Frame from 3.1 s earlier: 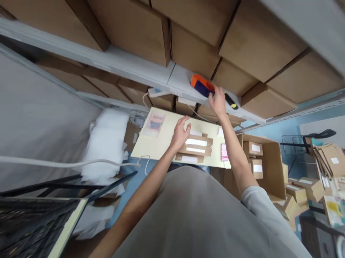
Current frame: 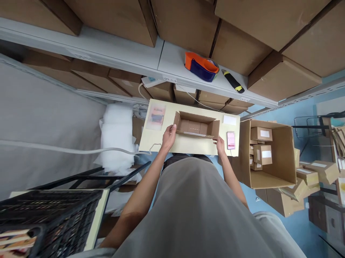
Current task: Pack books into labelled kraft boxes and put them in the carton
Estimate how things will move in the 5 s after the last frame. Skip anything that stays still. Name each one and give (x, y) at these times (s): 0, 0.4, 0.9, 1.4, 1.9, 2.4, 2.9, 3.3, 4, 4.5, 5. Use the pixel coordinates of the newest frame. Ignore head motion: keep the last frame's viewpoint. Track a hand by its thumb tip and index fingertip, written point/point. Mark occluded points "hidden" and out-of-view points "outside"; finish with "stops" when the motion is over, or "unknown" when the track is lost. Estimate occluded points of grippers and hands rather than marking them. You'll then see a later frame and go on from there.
small labelled kraft box: (196, 126) (197, 124) (193, 127) (194, 127) (193, 124) (189, 124) (187, 125) (191, 126) (193, 126) (196, 128) (196, 128)
foam-wrapped pink book: (157, 117) (157, 117) (157, 117) (157, 117) (157, 117) (157, 117) (157, 117) (155, 114) (168, 94) (198, 126) (197, 131)
right hand: (219, 133)/(214, 136) (212, 125)/(210, 122) (209, 121)/(206, 117) (210, 120)/(206, 119) (197, 122)/(197, 119) (183, 125)/(185, 123) (178, 127)/(181, 125) (184, 134)/(185, 133) (201, 124)/(199, 117) (201, 126)/(199, 126) (201, 130)/(199, 130)

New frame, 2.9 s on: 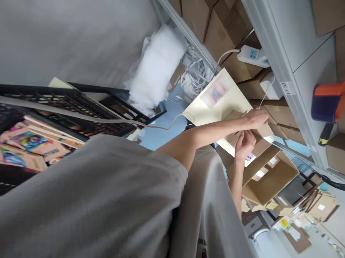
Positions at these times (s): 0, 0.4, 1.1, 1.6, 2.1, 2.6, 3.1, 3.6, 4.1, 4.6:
small labelled kraft box: (247, 132) (248, 136) (257, 143) (243, 133) (243, 133) (246, 135) (247, 136) (243, 132) (246, 131) (244, 129)
foam-wrapped pink book: (215, 93) (218, 92) (274, 108) (259, 144) (250, 142) (277, 161) stops
left hand: (264, 119)/(262, 122) (218, 99)/(216, 94) (252, 111)/(252, 106) (244, 131)/(247, 131) (233, 130)/(236, 129) (235, 123)/(237, 115) (238, 131)/(238, 130) (232, 143)/(237, 136) (238, 130)/(251, 112) (237, 127)/(246, 107)
right hand: (245, 134)/(243, 129) (243, 142)/(240, 137) (271, 152)/(272, 143) (253, 138)/(249, 135) (244, 136)/(239, 133) (258, 151)/(259, 147) (257, 149)/(253, 147) (241, 151)/(245, 144) (254, 142)/(271, 139) (260, 141)/(271, 137)

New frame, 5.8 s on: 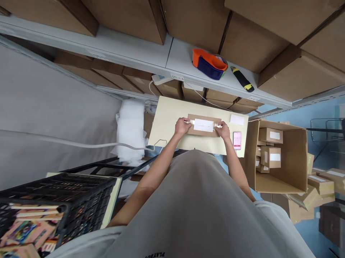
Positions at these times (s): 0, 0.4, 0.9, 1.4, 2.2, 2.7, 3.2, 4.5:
orange and blue tape dispenser: (209, 64) (209, 64) (207, 61) (193, 108) (189, 124) (187, 126) (204, 132) (198, 124)
left hand: (190, 124)/(190, 122) (191, 109)/(194, 108) (199, 88)/(202, 87) (190, 123)/(189, 122) (169, 120)/(171, 115) (175, 121)/(177, 123) (181, 121)/(182, 122) (188, 123)/(185, 121)
right hand: (216, 128)/(218, 126) (217, 111)/(216, 110) (210, 75)/(211, 66) (189, 121)/(193, 116) (188, 134)/(191, 128) (191, 136)/(196, 133) (205, 138)/(212, 136) (196, 126)/(207, 127)

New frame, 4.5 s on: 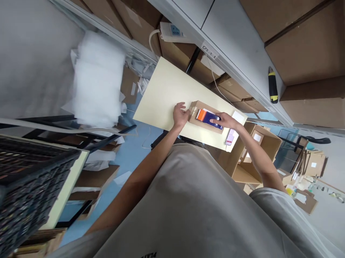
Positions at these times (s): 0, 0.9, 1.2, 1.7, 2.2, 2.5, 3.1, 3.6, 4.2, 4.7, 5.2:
orange and blue tape dispenser: (209, 118) (247, 138) (250, 142) (254, 146) (237, 138) (234, 134) (262, 87) (257, 63) stops
small labelled kraft box: (206, 117) (213, 122) (214, 124) (215, 125) (215, 125) (210, 122) (216, 125) (216, 125) (212, 121) (213, 123) (200, 109)
left hand: (191, 109)/(188, 106) (199, 113)/(197, 112) (202, 115)/(200, 114) (203, 116)/(202, 115) (203, 116)/(201, 115) (194, 114)/(194, 113) (243, 97)/(245, 91) (219, 102)/(221, 94) (206, 118)/(196, 109) (197, 115)/(196, 109) (177, 111)/(178, 108)
right hand: (208, 121)/(215, 123) (244, 142)/(246, 142) (246, 146)/(248, 146) (250, 149)/(248, 150) (232, 140)/(235, 139) (230, 135)/(230, 135) (253, 100)/(255, 92) (254, 80)/(259, 67) (217, 122)/(226, 121) (226, 128)/(224, 127) (212, 127)/(210, 126)

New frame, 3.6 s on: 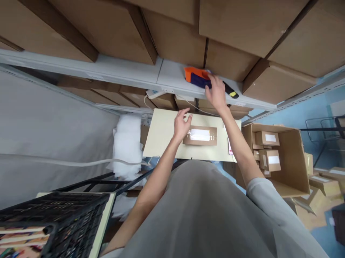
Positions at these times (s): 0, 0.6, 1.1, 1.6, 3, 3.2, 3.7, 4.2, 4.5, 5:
orange and blue tape dispenser: (198, 78) (199, 78) (199, 78) (199, 78) (193, 88) (197, 126) (210, 149) (213, 151) (215, 152) (218, 155)
small labelled kraft box: (200, 135) (200, 135) (201, 135) (185, 129) (181, 129) stops
left hand: (190, 116)/(190, 110) (195, 134)/(187, 131) (186, 134)/(185, 131) (169, 137)/(169, 135) (176, 132)/(177, 131) (192, 142)/(192, 140) (210, 160)/(209, 156) (209, 161)/(208, 156) (212, 163)/(215, 158) (214, 168)/(218, 159)
right hand: (206, 89)/(206, 79) (207, 133)/(217, 130) (216, 135)/(217, 136) (204, 140)/(203, 140) (195, 97)/(201, 91) (198, 133)/(198, 128) (211, 154)/(206, 152) (217, 151)/(209, 153) (220, 153)/(211, 154) (223, 159)/(213, 158)

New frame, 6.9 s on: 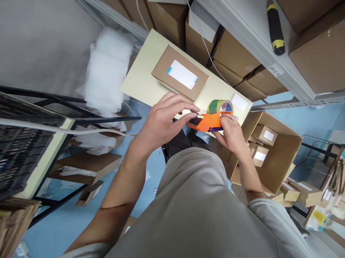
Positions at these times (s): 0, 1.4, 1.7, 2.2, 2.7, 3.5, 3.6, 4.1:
orange and blue tape dispenser: (212, 119) (212, 125) (210, 122) (200, 120) (212, 115) (205, 114) (204, 114) (197, 115)
left hand: (199, 114)/(197, 112) (193, 127)/(193, 126) (193, 119)/(191, 118) (188, 116)/(187, 119) (175, 101)/(175, 103) (172, 90)/(173, 87) (171, 91)/(174, 86) (187, 84)/(179, 77)
right hand: (210, 129)/(212, 126) (215, 131)/(212, 128) (209, 129)/(210, 127) (200, 129)/(205, 123) (209, 120)/(214, 119) (203, 118)/(207, 116) (202, 118)/(206, 117) (194, 119)/(199, 117)

